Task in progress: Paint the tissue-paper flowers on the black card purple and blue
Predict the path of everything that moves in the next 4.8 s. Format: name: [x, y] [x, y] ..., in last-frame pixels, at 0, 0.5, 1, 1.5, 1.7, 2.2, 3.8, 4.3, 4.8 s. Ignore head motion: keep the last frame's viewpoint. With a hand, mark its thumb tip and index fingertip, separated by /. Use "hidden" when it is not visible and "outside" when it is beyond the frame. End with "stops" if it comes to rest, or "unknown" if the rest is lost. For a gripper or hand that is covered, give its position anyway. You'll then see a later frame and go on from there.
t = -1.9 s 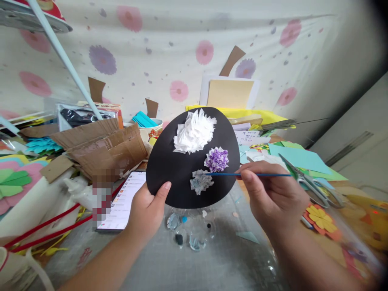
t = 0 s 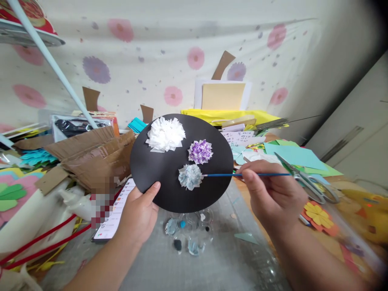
black oval card with tissue-paper flowers: [181, 163] [180, 163] [180, 163] [180, 167] [178, 162] [249, 198] hidden hidden [272, 199]
thin blue paintbrush: [246, 175] [252, 179] [231, 191] [173, 145] [233, 142] outside hidden hidden [277, 157]
left hand: [161, 179]/[156, 162] [160, 178]/[153, 163] [160, 178]/[153, 164] [164, 181]/[160, 170] [159, 180]/[155, 168] [216, 227]/[210, 211] [138, 223]/[143, 221] [88, 223]/[105, 209] [76, 194]/[84, 193]
right hand: [244, 172]/[244, 173] [245, 178]/[246, 179] [228, 192]/[226, 192] [177, 152]/[171, 150] [236, 141]/[235, 140] outside/[376, 210] unknown

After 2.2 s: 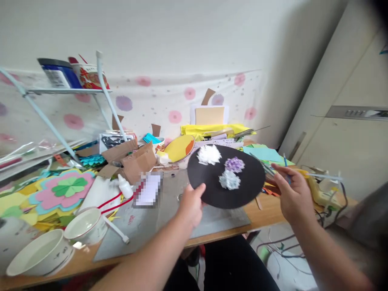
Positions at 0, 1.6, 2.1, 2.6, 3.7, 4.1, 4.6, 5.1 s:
black oval card with tissue-paper flowers: [226, 176] hidden hidden [242, 178] stops
thin blue paintbrush: [286, 167] hidden hidden [236, 150] [210, 177] [207, 177] [195, 198] [239, 182]
left hand: [205, 183]/[202, 178] [163, 191]/[165, 192] [143, 183]/[149, 179] [139, 168]/[138, 171] [169, 210]/[167, 218] stops

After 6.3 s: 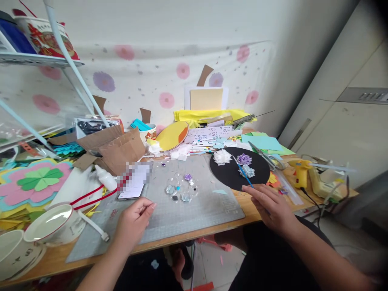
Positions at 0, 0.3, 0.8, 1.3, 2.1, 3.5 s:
thin blue paintbrush: [244, 174] [235, 179] [228, 177] [224, 179] [244, 153] [267, 133]
left hand: [155, 204]/[152, 213] [155, 204]/[153, 214] [156, 205]/[153, 214] [157, 207]/[154, 216] [157, 196]/[154, 206] [202, 151]/[200, 150]
right hand: [253, 198]/[243, 189] [244, 204]/[234, 196] [234, 199]/[226, 191] [228, 201]/[218, 191] [247, 172]/[238, 162] [261, 142]/[260, 137]

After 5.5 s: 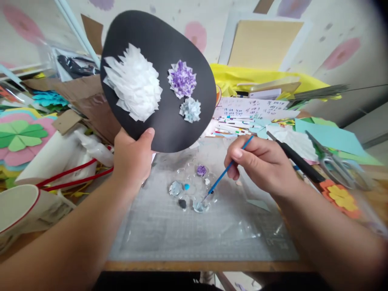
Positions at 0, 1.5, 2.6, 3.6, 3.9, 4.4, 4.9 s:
black oval card with tissue-paper flowers: [158, 82] [190, 116] hidden [194, 121] stops
thin blue paintbrush: [228, 168] [301, 173] [285, 172] [272, 160] [282, 160] [284, 166] [337, 162]
left hand: [156, 129]/[150, 117] [176, 151]/[169, 134] unknown
right hand: [229, 153]/[231, 169] [269, 169]/[269, 179] [276, 176]/[259, 167] [270, 171]/[257, 167] [272, 162]/[265, 158] [278, 163]/[271, 166] [309, 165]/[297, 153]

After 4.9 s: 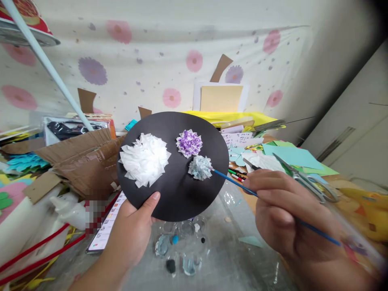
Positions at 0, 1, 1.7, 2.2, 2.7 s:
black oval card with tissue-paper flowers: [176, 165] [174, 167] [178, 168] [161, 155] [163, 156]
thin blue paintbrush: [270, 204] [260, 161] [253, 155] [213, 219] [221, 203]
right hand: [257, 207]/[246, 198] [271, 153]/[263, 160] [275, 140]/[267, 151] [214, 210]/[219, 217] [221, 193]/[224, 200]

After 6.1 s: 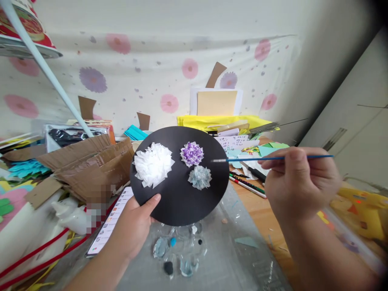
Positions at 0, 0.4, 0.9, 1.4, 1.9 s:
black oval card with tissue-paper flowers: [179, 175] [171, 171] [169, 162] [170, 165] [171, 169]
thin blue paintbrush: [272, 158] [230, 185] [211, 240] [224, 281] [214, 250]
right hand: [285, 148]/[280, 158] [244, 171]/[241, 177] [214, 235]/[221, 235] outside/[242, 266] [215, 241]/[221, 242]

